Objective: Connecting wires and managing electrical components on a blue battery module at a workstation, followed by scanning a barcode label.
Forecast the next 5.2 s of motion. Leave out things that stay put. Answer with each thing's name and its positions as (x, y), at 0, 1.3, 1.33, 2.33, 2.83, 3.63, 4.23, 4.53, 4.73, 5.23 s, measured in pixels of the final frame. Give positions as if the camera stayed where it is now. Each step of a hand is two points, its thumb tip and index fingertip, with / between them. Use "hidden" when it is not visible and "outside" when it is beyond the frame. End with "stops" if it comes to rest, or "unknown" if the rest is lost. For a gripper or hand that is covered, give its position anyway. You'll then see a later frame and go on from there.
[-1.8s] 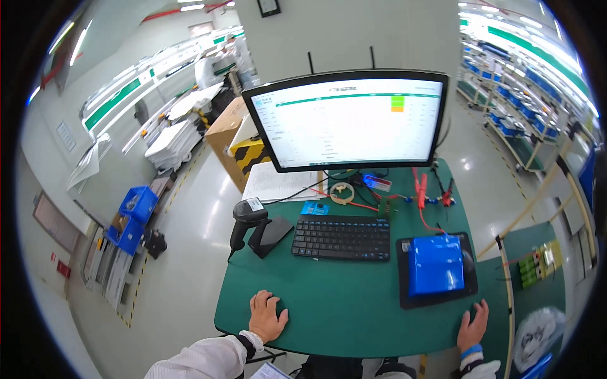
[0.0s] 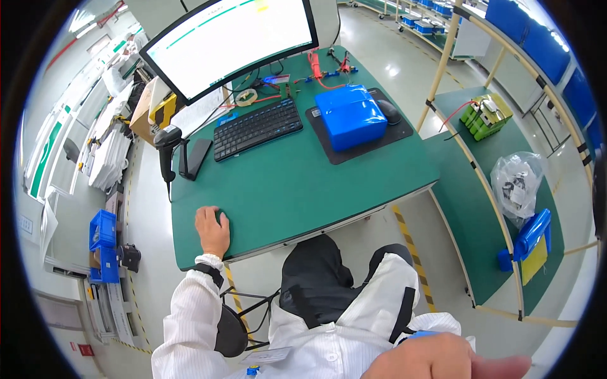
left hand: (221, 217)/(215, 211) (248, 237)/(246, 225) (248, 238)/(246, 226) (247, 232)/(243, 220) (253, 312)/(251, 308) (283, 319)/(280, 313) (277, 316)/(273, 309) (267, 319)/(263, 311) (265, 319)/(261, 310) (256, 322)/(252, 313)
right hand: (534, 344)/outside (426, 294)/(428, 294) (426, 294)/(429, 294) (417, 288)/(420, 285) (415, 286)/(418, 283) (404, 272)/(406, 270) (384, 267)/(394, 261) (383, 264)/(394, 258) stops

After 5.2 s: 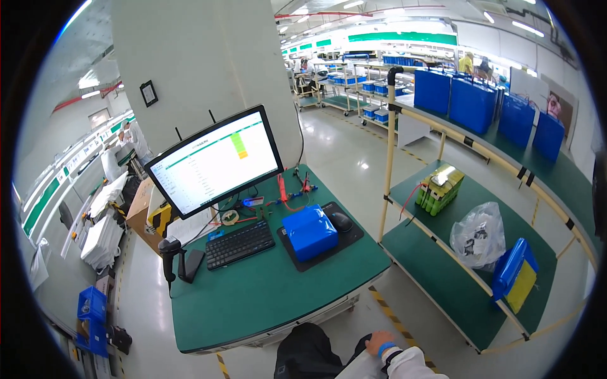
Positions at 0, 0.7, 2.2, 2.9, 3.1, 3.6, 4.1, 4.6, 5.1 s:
left hand: outside (260, 350)/(261, 346) (278, 309)/(267, 319) (277, 305)/(268, 317) (278, 306)/(268, 317) (276, 306)/(267, 318) (278, 305)/(267, 317) (271, 307)/(262, 319) (276, 305)/(267, 318)

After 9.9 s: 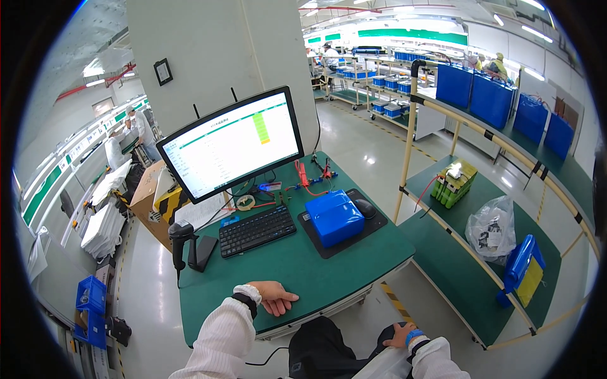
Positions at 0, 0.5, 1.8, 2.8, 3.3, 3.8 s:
right hand: (392, 335)/(405, 311) (387, 343)/(401, 325) (384, 341)/(396, 325) stops

